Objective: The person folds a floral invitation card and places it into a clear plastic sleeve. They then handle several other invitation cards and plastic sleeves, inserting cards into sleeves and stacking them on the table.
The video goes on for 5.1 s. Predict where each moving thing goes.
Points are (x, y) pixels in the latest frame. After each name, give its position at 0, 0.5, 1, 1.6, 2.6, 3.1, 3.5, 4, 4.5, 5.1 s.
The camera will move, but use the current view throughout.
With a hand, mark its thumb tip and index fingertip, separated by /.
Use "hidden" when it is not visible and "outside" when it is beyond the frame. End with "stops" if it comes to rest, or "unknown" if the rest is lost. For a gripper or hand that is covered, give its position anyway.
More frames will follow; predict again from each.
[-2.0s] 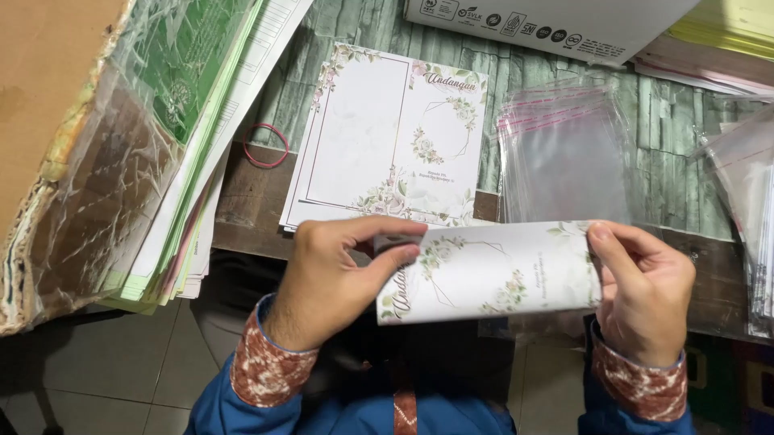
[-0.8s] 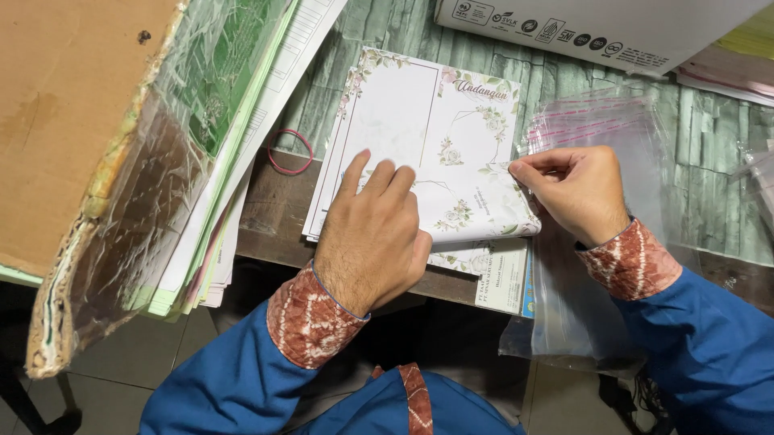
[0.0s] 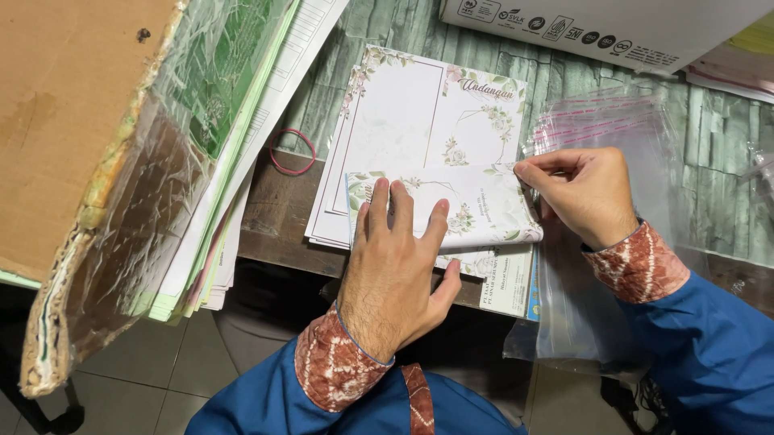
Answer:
left hand: (455, 267)/(441, 202) (447, 224)/(439, 205) (435, 233)/(440, 208) (449, 228)/(440, 205) (513, 184)/(524, 161) (518, 183)/(530, 159) (507, 191)/(522, 157) (447, 240)/(458, 222) (449, 234)/(449, 219) (503, 206)/(505, 155)
right hand: (516, 165)/(522, 173) (516, 167)/(520, 174) (520, 165)/(523, 168) (522, 168)/(525, 165) (530, 169)/(532, 172) (528, 174)/(531, 180) (524, 176)/(527, 179) (518, 176)/(523, 181) (515, 178)/(519, 180) (522, 180)/(527, 173)

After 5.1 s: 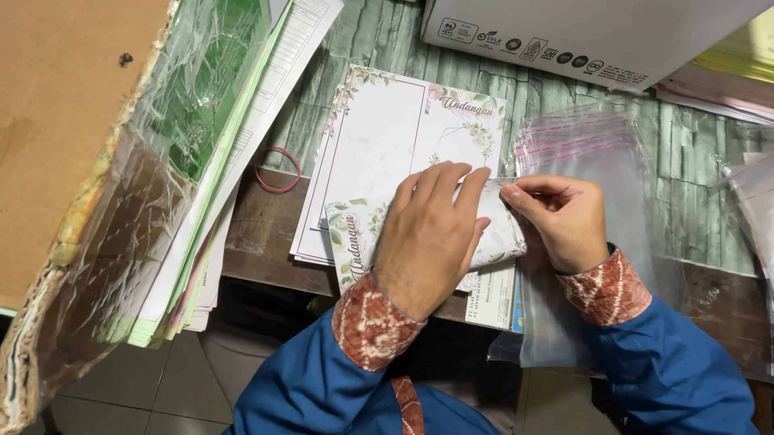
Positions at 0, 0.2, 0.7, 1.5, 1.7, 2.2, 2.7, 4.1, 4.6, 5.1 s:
left hand: (485, 220)/(485, 171) (499, 199)/(503, 175) (471, 225)/(483, 194) (453, 256)/(455, 207) (451, 256)/(460, 204) (467, 250)/(463, 201) (477, 274)/(456, 209) (447, 255)/(450, 198) (429, 271)/(459, 220) (434, 265)/(460, 220)

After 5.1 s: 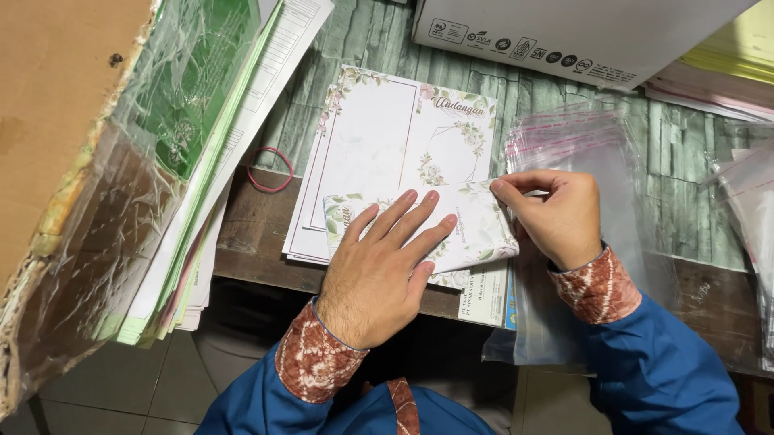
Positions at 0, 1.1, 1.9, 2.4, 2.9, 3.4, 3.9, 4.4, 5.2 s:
left hand: (429, 264)/(454, 219) (457, 243)/(449, 215) (484, 204)/(484, 183) (494, 207)/(486, 169) (495, 193)/(489, 179) (444, 247)/(457, 197) (447, 251)/(459, 200) (446, 251)/(459, 192) (448, 256)/(459, 193)
right hand: (495, 183)/(499, 185) (493, 191)/(494, 193) (494, 191)/(496, 188) (495, 182)/(500, 173) (494, 177)/(497, 177) (499, 173)/(504, 176) (505, 184)/(507, 174) (486, 262)/(477, 254) (513, 257)/(522, 240)

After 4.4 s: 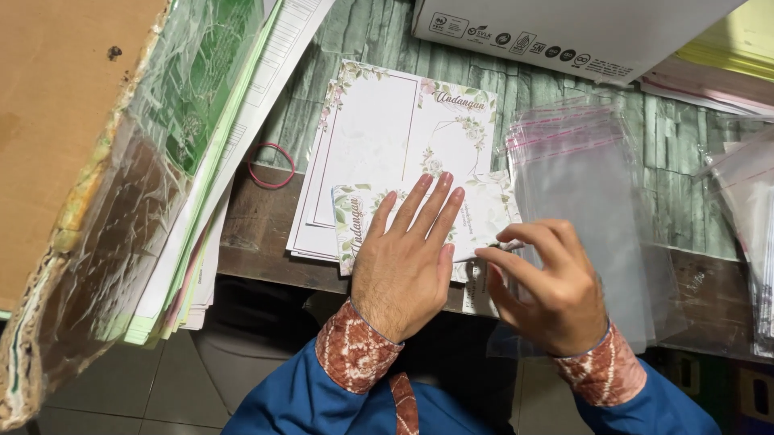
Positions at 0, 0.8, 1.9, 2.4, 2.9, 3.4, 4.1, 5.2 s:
folded floral invitation card: (428, 222) (428, 221) (424, 225) (428, 223) (430, 223) (430, 222) (427, 225) (466, 229)
left hand: (450, 247)/(463, 187) (452, 252)/(463, 189) (442, 260)/(460, 192) (443, 259)/(463, 190) (445, 256)/(466, 189) (444, 256)/(466, 189) (463, 265)/(484, 226) (498, 302)/(493, 314)
right hand: (491, 257)/(482, 249) (516, 251)/(526, 235) (447, 260)/(450, 277) (464, 250)/(476, 280) (492, 248)/(492, 260) (571, 240)/(570, 241) (488, 251)/(487, 269) (507, 307)/(499, 313)

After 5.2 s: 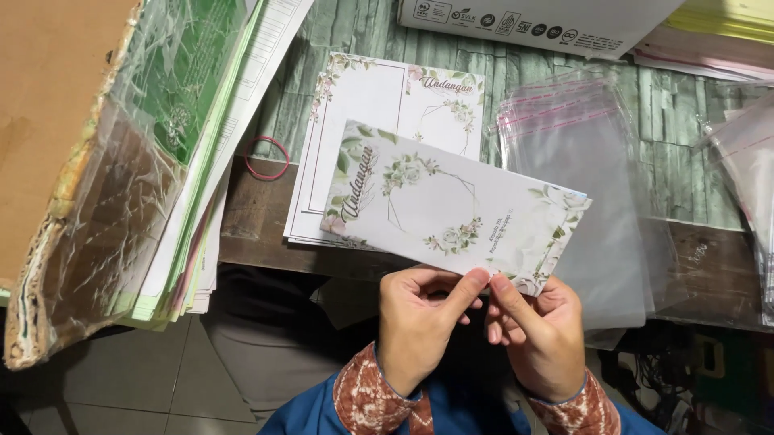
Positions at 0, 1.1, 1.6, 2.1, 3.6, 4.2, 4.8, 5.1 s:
folded floral invitation card: (455, 207) (483, 235) (507, 239) (539, 242) (471, 237) (493, 236) (476, 262) (525, 279)
left hand: (485, 274)/(483, 287) (455, 270)/(447, 301) (462, 273)/(463, 287) (528, 317)/(518, 311) (418, 314)/(409, 301) (453, 320)/(447, 308) (441, 341)/(432, 336) (469, 349)/(456, 344)
right hand: (498, 281)/(492, 288) (528, 296)/(537, 317) (511, 279)/(532, 333) (542, 295)/(543, 348) (650, 254)/(643, 257) (517, 279)/(530, 310) (714, 267)/(699, 278) (594, 295)/(602, 317)

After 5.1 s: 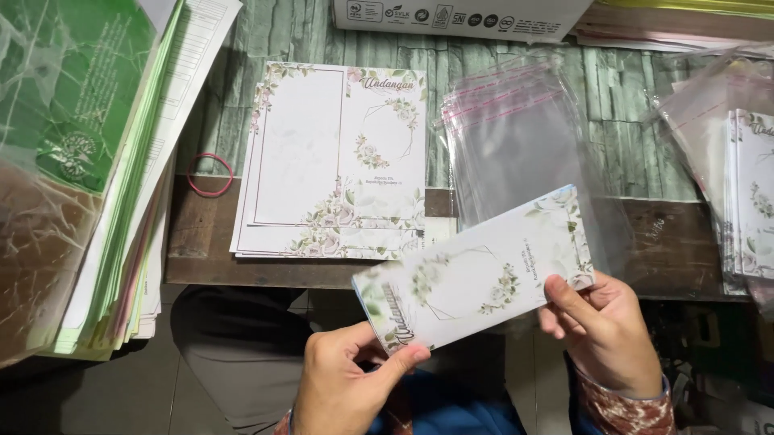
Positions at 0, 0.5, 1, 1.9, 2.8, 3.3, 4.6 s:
folded floral invitation card: (478, 272) (690, 237) outside (710, 190) (769, 208) (718, 191) (494, 247)
clear plastic sleeve: (520, 187) (520, 187) (530, 200) (532, 240) (508, 270) (507, 283) (449, 349)
clear plastic sleeve: hidden hidden (530, 195) (537, 214) (530, 214) stops
left hand: (424, 348)/(412, 344) (421, 322)/(421, 318) (495, 165)/(452, 119) (496, 222)/(488, 156) (464, 244)/(476, 151) (461, 244)/(451, 165) (445, 271)/(441, 251)
right hand: (548, 282)/(558, 303) (721, 290)/(732, 278) (751, 284)/(773, 318) (709, 266)/(761, 241) (715, 271)/(731, 229) (695, 253)/(773, 192) (517, 262)/(507, 254)

